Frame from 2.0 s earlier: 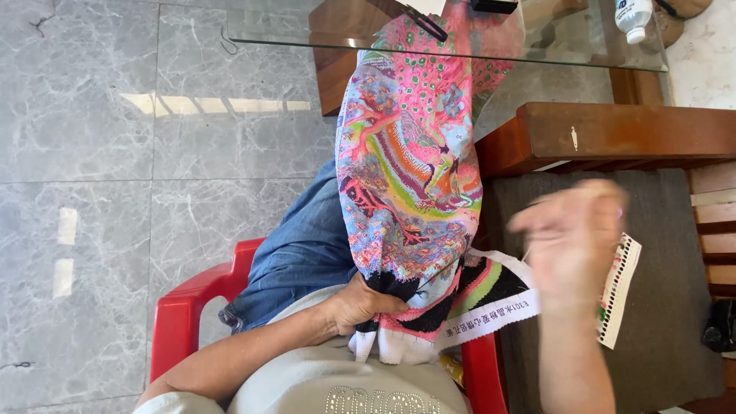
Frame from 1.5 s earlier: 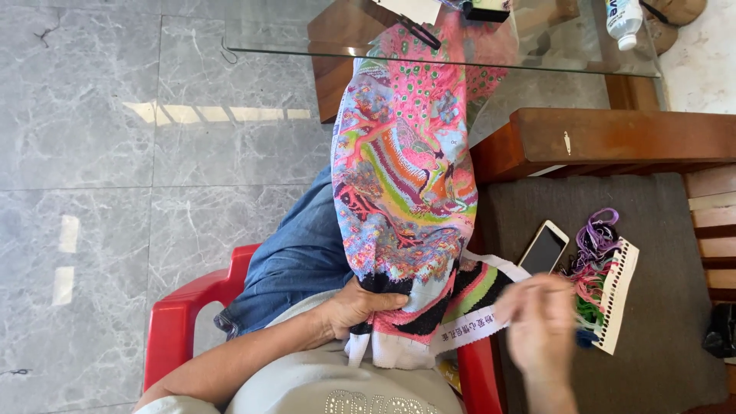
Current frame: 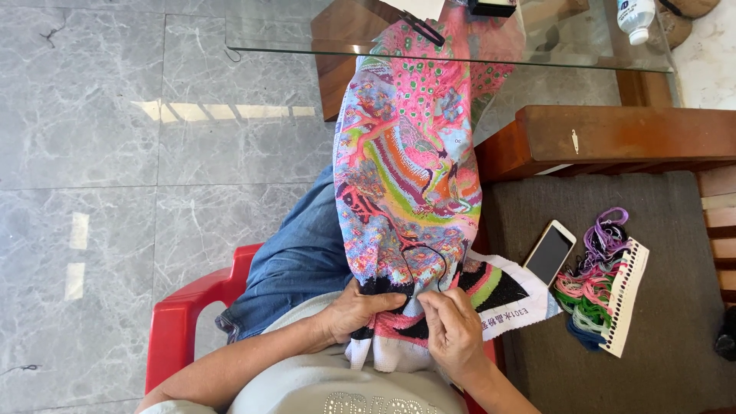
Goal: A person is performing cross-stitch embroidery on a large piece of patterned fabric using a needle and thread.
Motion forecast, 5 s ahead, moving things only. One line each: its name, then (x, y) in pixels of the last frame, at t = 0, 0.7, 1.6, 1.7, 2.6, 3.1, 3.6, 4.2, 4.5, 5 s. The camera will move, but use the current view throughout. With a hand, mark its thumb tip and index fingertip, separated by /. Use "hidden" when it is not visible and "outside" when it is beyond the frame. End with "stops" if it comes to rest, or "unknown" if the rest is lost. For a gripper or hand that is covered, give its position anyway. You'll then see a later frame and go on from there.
needle with black thread: (415, 297) (414, 300) (415, 302) (414, 301) (415, 301) (413, 304) (426, 327) (430, 322) (432, 319) (415, 314)
left hand: (404, 298)/(406, 283) (407, 300)/(410, 276) (409, 302)/(412, 279) (409, 302)/(413, 279) (411, 301)/(414, 280) (416, 317)/(418, 287) (415, 319)/(415, 294) stops
right hand: (425, 303)/(421, 296) (426, 305)/(421, 301) (425, 305)/(422, 312) (422, 306)/(421, 315) (425, 305)/(421, 312) (423, 308)/(424, 309) (435, 346)/(429, 345) (477, 373)/(464, 369) (443, 332)/(441, 323) (419, 318)/(427, 316)

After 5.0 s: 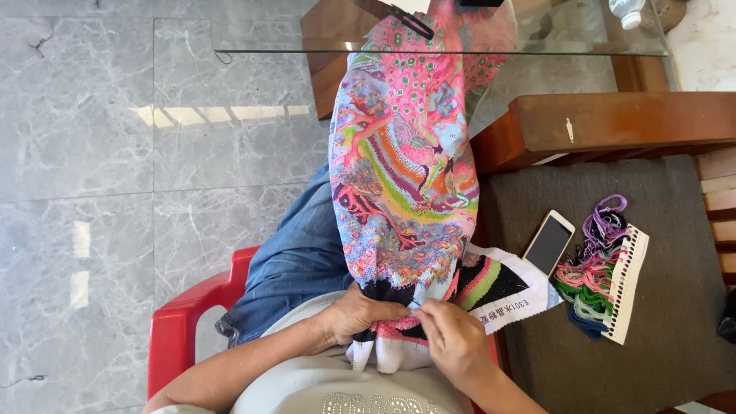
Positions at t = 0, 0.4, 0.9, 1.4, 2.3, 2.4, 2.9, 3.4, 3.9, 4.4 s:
needle with black thread: (414, 309) (441, 303) (427, 302) (428, 303) (430, 301) (430, 299) (428, 294) (426, 294) (428, 295) (422, 290)
left hand: (411, 315)/(414, 292) (413, 314)/(418, 287) (417, 313)/(417, 290) (421, 313)/(422, 292) (423, 307)/(422, 287) (423, 297)/(422, 284) (422, 293)/(426, 294) (418, 298)/(425, 300) (423, 313)/(423, 290) (424, 320)/(423, 289)
right hand: (419, 313)/(426, 310) (450, 314)/(447, 298) (435, 306)/(434, 304) (436, 310)/(434, 303) (439, 309)/(434, 309) (437, 307)/(434, 308) (435, 304)/(428, 305) (435, 303)/(429, 305) (436, 304)/(436, 293) (425, 300)/(424, 288)

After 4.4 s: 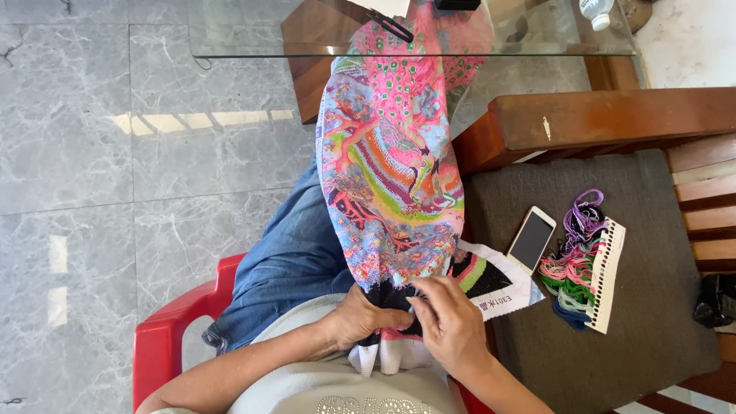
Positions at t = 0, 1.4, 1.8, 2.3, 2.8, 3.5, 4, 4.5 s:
needle with black thread: (411, 290) (451, 290) (414, 298) (412, 299) (410, 300) (410, 295) (421, 299) (410, 297)
left hand: (413, 319)/(411, 288) (407, 301)/(404, 279) (405, 304)/(407, 281) (406, 305)/(407, 282) (408, 306)/(406, 285) (402, 298)/(404, 278) (410, 309)/(410, 279) (414, 315)/(409, 289)
right hand: (413, 299)/(412, 287) (463, 296)/(455, 290) (425, 304)/(419, 293) (428, 305)/(419, 295) (424, 301)/(416, 296) (420, 302)/(414, 293) (428, 301)/(427, 301) (421, 303)/(413, 299)

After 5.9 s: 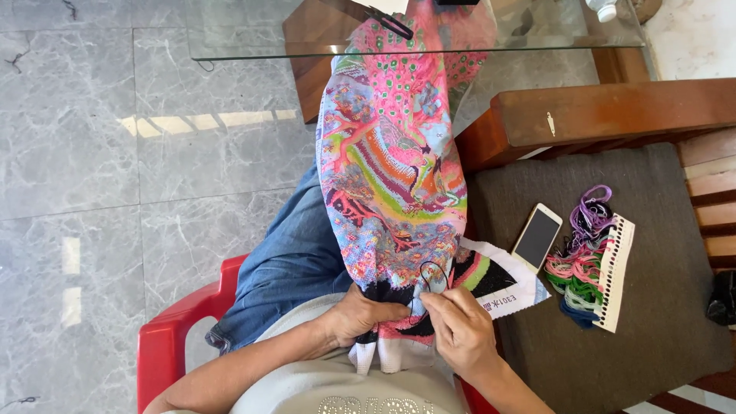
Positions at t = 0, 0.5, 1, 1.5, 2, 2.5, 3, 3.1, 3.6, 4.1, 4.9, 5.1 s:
needle with black thread: (419, 297) (418, 298) (417, 296) (416, 295) (417, 296) (417, 298) (424, 301) (424, 300) (421, 300) (423, 300) (472, 219) (610, 161)
left hand: (412, 312)/(414, 287) (413, 312)/(414, 288) (409, 297)/(409, 280) (408, 294)/(414, 295) (410, 300)/(422, 310) (414, 298)/(417, 287) (418, 299)/(418, 287) (418, 299)/(417, 286) (413, 301)/(417, 303) (420, 320)/(419, 298) (410, 323)/(411, 297) (409, 322)/(412, 295)
right hand: (427, 304)/(423, 293) (432, 303)/(423, 296) (426, 303)/(423, 297) (425, 301)/(419, 302) (425, 303)/(422, 305) (423, 304)/(427, 304) (431, 312)/(427, 315) (430, 311)/(426, 316) (429, 310)/(423, 312) (429, 306)/(428, 313) (478, 212)/(476, 216) (589, 161)/(589, 167)

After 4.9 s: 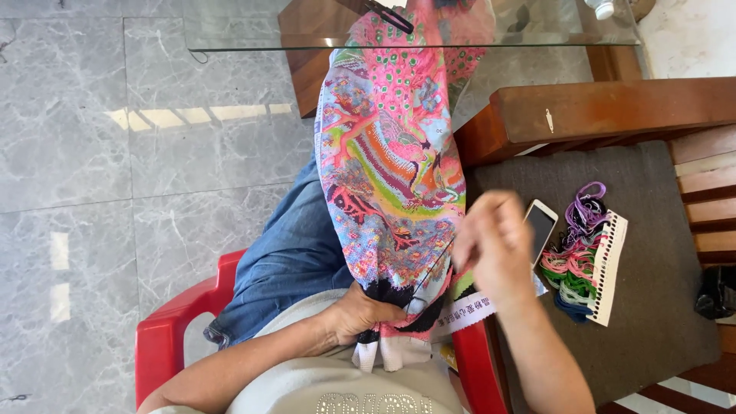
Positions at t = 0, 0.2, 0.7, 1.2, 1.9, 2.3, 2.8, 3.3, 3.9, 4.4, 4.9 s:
needle with black thread: (474, 215) (613, 157) (433, 296) (412, 291) (413, 291) (412, 288) (411, 290) (413, 293) (448, 357) (482, 339) (417, 294)
left hand: (411, 318)/(411, 293) (409, 317)/(412, 291) (407, 297)/(409, 278) (405, 297)/(407, 281) (407, 297)/(407, 279) (403, 293)/(404, 282) (406, 293)/(408, 277) (413, 306)/(413, 275) (412, 307)/(412, 271) (409, 307)/(409, 284) (409, 309)/(409, 286)
right hand: (480, 208)/(478, 212) (593, 157)/(592, 163) (443, 300)/(436, 293) (428, 297)/(419, 286) (429, 296)/(420, 288) (421, 295)/(418, 287) (420, 295)/(418, 289) (418, 298)/(419, 289) (460, 377)/(475, 384) (497, 365)/(489, 363) (427, 302)/(423, 291)

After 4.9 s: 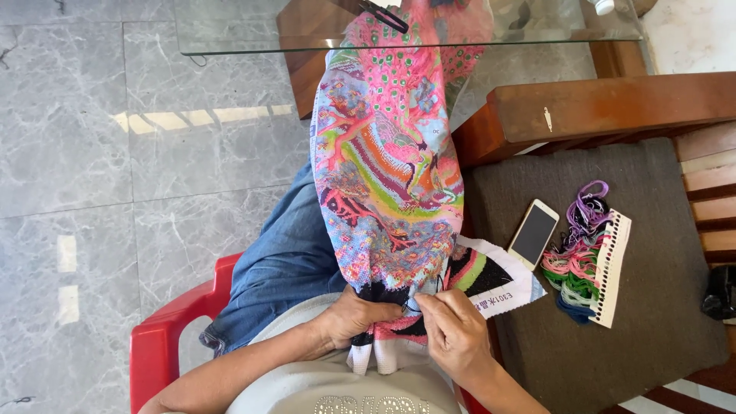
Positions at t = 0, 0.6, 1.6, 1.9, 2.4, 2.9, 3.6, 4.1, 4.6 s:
needle with black thread: (413, 297) (415, 298) (411, 294) (410, 292) (413, 295) (414, 276) (525, 249) (411, 295) (411, 296)
left hand: (405, 312)/(406, 288) (411, 309)/(408, 283) (402, 293)/(413, 299) (406, 293)/(414, 298) (410, 308)/(408, 280) (411, 318)/(408, 286) (406, 317)/(409, 287) (401, 296)/(403, 278) (401, 298)/(403, 278)
right hand: (423, 305)/(418, 294) (426, 305)/(420, 297) (420, 299)/(416, 300) (416, 299)/(417, 296) (418, 301)/(416, 305) (418, 281)/(412, 284) (518, 260)/(512, 256) (418, 303)/(416, 293) (421, 302)/(417, 293)

